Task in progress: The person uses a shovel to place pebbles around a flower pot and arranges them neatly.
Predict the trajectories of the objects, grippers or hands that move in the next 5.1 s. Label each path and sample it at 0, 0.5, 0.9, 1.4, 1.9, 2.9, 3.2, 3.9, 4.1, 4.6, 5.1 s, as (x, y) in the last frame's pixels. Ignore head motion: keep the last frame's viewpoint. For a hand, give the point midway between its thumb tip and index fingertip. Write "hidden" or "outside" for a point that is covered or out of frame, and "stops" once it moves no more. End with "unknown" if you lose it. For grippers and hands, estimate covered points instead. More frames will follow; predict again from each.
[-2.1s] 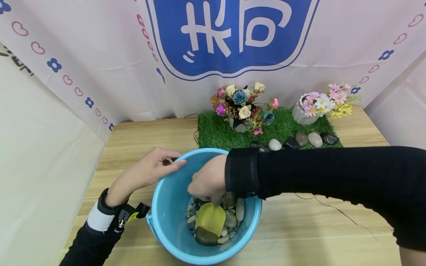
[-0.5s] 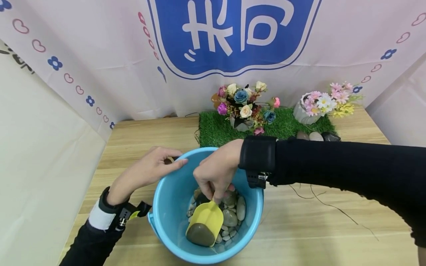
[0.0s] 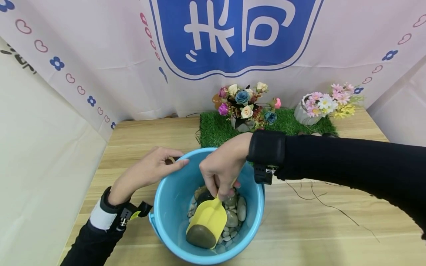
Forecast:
yellow toy shovel: (213, 208) (211, 207) (209, 206) (217, 205) (225, 195) (276, 129) (283, 130) (287, 141) (283, 143) (276, 146) (275, 145)
dark brown oblong pebble: (200, 236) (198, 235) (198, 234) (204, 236) (208, 222) (254, 133) (263, 133) (267, 142) (264, 144) (257, 146) (256, 145)
right hand: (215, 201) (213, 198) (212, 194) (216, 195) (229, 183) (284, 124) (291, 125) (292, 138) (288, 140) (279, 142) (276, 142)

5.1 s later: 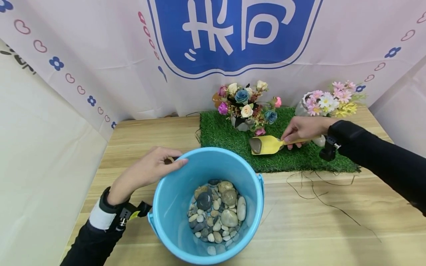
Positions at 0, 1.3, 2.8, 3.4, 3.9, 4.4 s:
yellow toy shovel: (275, 144) (279, 139) (218, 159) (212, 182) (224, 193) (224, 194)
dark brown oblong pebble: (256, 145) (248, 150) (248, 150) hidden hidden hidden
round tan pebble: (229, 197) (229, 197) (229, 197) (229, 197) (229, 203) (230, 210)
right hand: (276, 141) (283, 139) (226, 153) (202, 169) (205, 179) (206, 180)

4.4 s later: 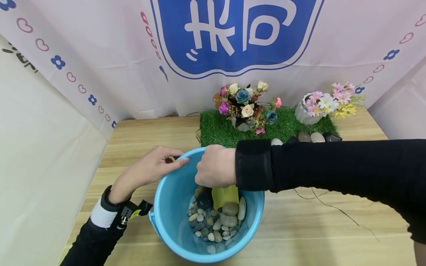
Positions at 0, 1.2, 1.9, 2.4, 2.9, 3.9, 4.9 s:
yellow toy shovel: (225, 193) (215, 211) (216, 205) (220, 202) (225, 195) (262, 143) (269, 139)
round tan pebble: (230, 209) (211, 237) (209, 237) (211, 236) (213, 225) (240, 154) (249, 143)
right hand: (207, 179) (212, 200) (214, 195) (217, 191) (225, 184) (272, 137) (272, 136)

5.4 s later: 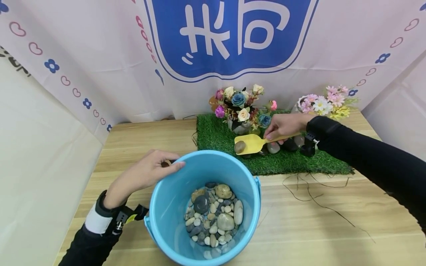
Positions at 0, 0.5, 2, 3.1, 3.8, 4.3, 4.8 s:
yellow toy shovel: (257, 143) (254, 143) (272, 140) (212, 166) (209, 186) (217, 197) (222, 204)
pale gray-beige pebble: (226, 222) (226, 222) (226, 222) (226, 222) (226, 222) (226, 222) (222, 233)
right hand: (260, 140) (255, 140) (276, 138) (217, 160) (208, 173) (206, 184) (208, 191)

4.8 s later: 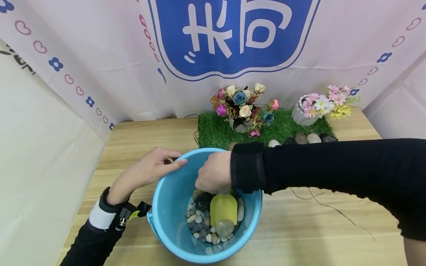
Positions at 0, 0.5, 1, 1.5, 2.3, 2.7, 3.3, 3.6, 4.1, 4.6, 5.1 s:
yellow toy shovel: (224, 202) (222, 208) (219, 209) (219, 204) (216, 202) (213, 204) (216, 201) (217, 198) (215, 179) (232, 141) (248, 126)
pale gray-beige pebble: (224, 228) (223, 237) (222, 237) (220, 238) (215, 237) (213, 237) (213, 237) (207, 233) (196, 204) (210, 154) (227, 130)
right hand: (210, 188) (218, 198) (215, 193) (214, 192) (210, 191) (209, 191) (211, 189) (213, 186) (219, 168) (237, 136) (251, 121)

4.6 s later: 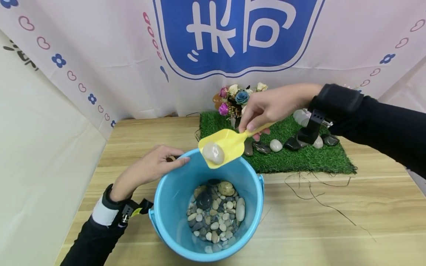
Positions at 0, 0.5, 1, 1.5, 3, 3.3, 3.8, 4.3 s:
yellow toy shovel: (234, 140) (250, 125) (252, 138) (252, 140) (297, 141) (315, 148) (325, 166) (323, 169)
pale gray-beige pebble: (213, 153) (230, 129) (233, 143) (231, 144) (226, 145) stops
right hand: (240, 135) (254, 121) (255, 136) (254, 139) (301, 146) (318, 154) (324, 174) (321, 178)

